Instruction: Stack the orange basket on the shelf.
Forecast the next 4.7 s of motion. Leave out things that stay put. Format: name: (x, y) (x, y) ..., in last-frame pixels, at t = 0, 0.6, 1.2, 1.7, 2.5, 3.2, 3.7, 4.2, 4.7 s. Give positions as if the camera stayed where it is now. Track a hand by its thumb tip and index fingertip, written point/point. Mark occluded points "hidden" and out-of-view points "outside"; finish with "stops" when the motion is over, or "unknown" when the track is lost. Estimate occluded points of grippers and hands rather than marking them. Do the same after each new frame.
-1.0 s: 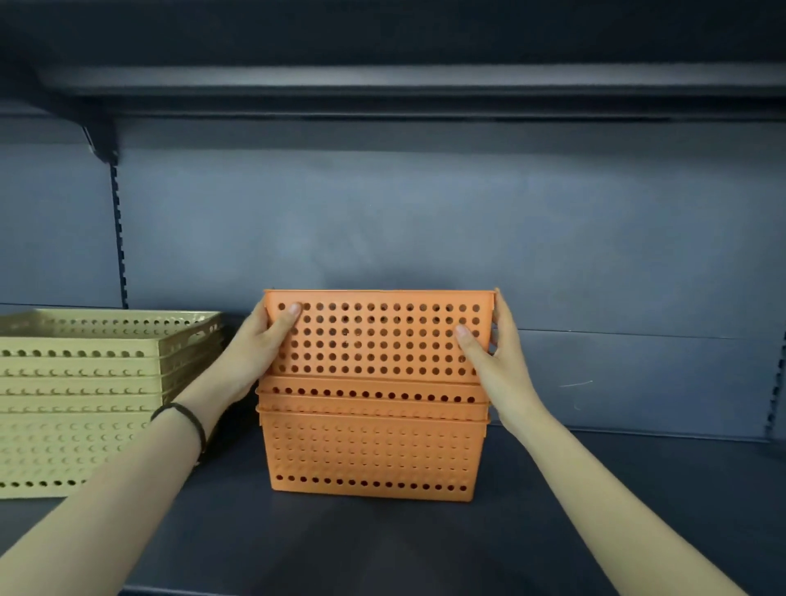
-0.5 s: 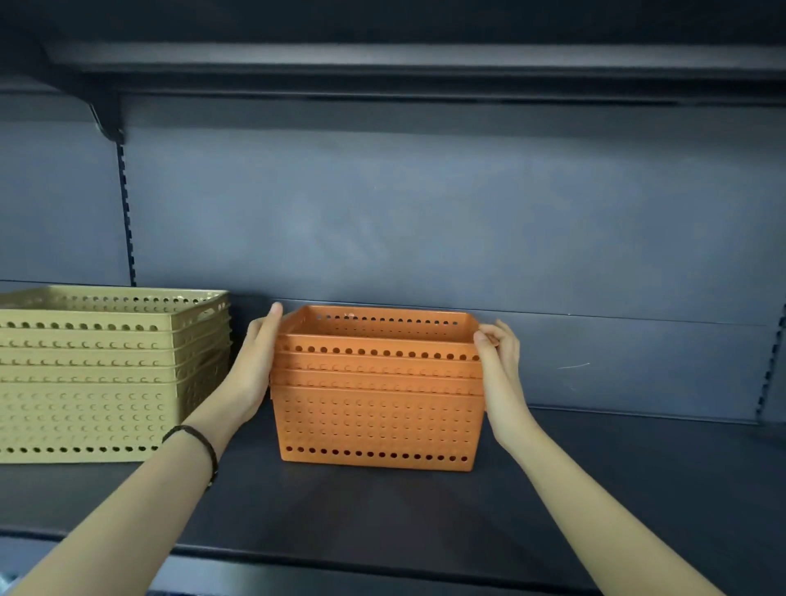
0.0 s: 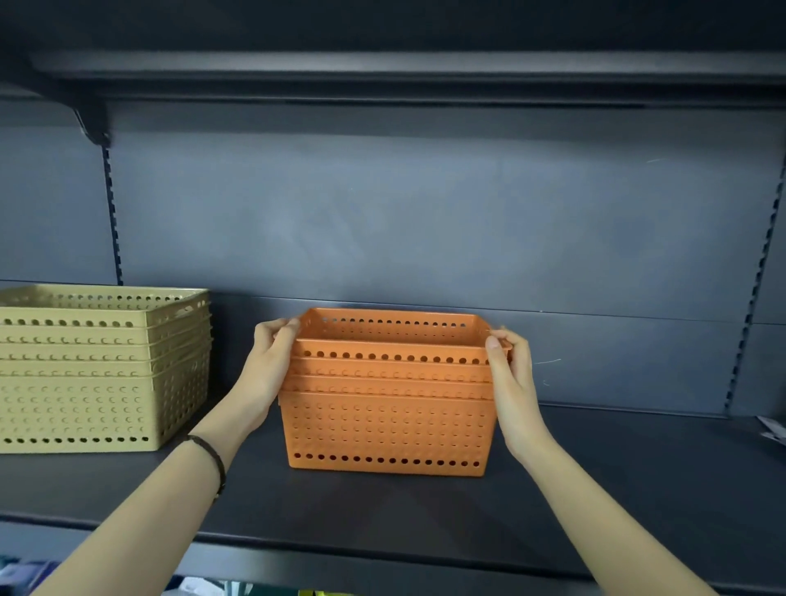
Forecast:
stack of orange baskets: (391, 401) (425, 403) (455, 404) (480, 438) outside outside outside outside outside
left hand: (296, 314)/(295, 316) (367, 421)/(334, 382) (398, 414)/(368, 387) (421, 444)/(383, 418) outside outside outside outside outside
right hand: (488, 337)/(484, 330) (514, 400)/(522, 368) (542, 406)/(560, 358) (586, 444)/(596, 383) (70, 564)/(232, 404) outside outside outside outside

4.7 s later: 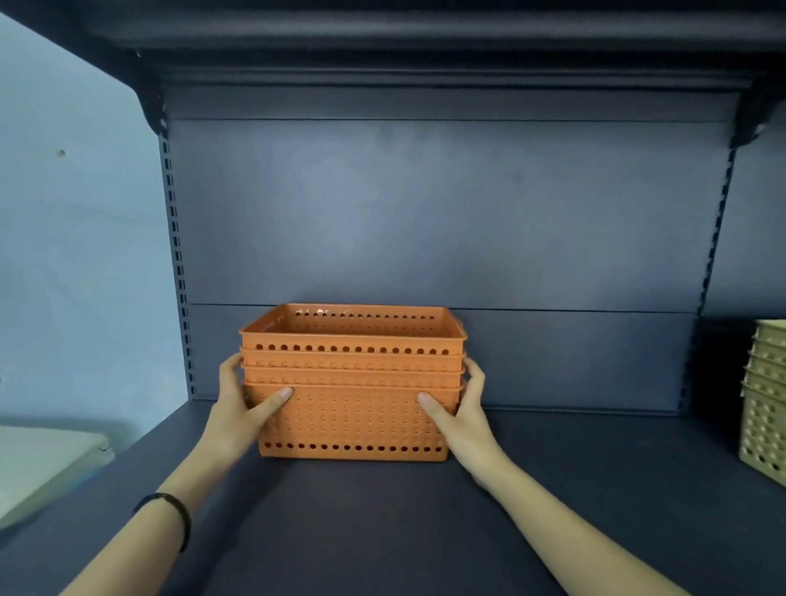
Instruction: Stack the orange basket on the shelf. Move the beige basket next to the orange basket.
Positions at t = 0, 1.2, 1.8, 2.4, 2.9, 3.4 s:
stack of orange baskets: (354, 383) (443, 377) stops
stack of beige baskets: (765, 399) (765, 399) (765, 417) (756, 412) (663, 422) (546, 403)
left hand: (288, 391)/(252, 353) outside outside outside outside/(773, 391) (587, 404)/(541, 371)
right hand: (416, 396)/(455, 356) outside outside outside outside outside/(736, 372)

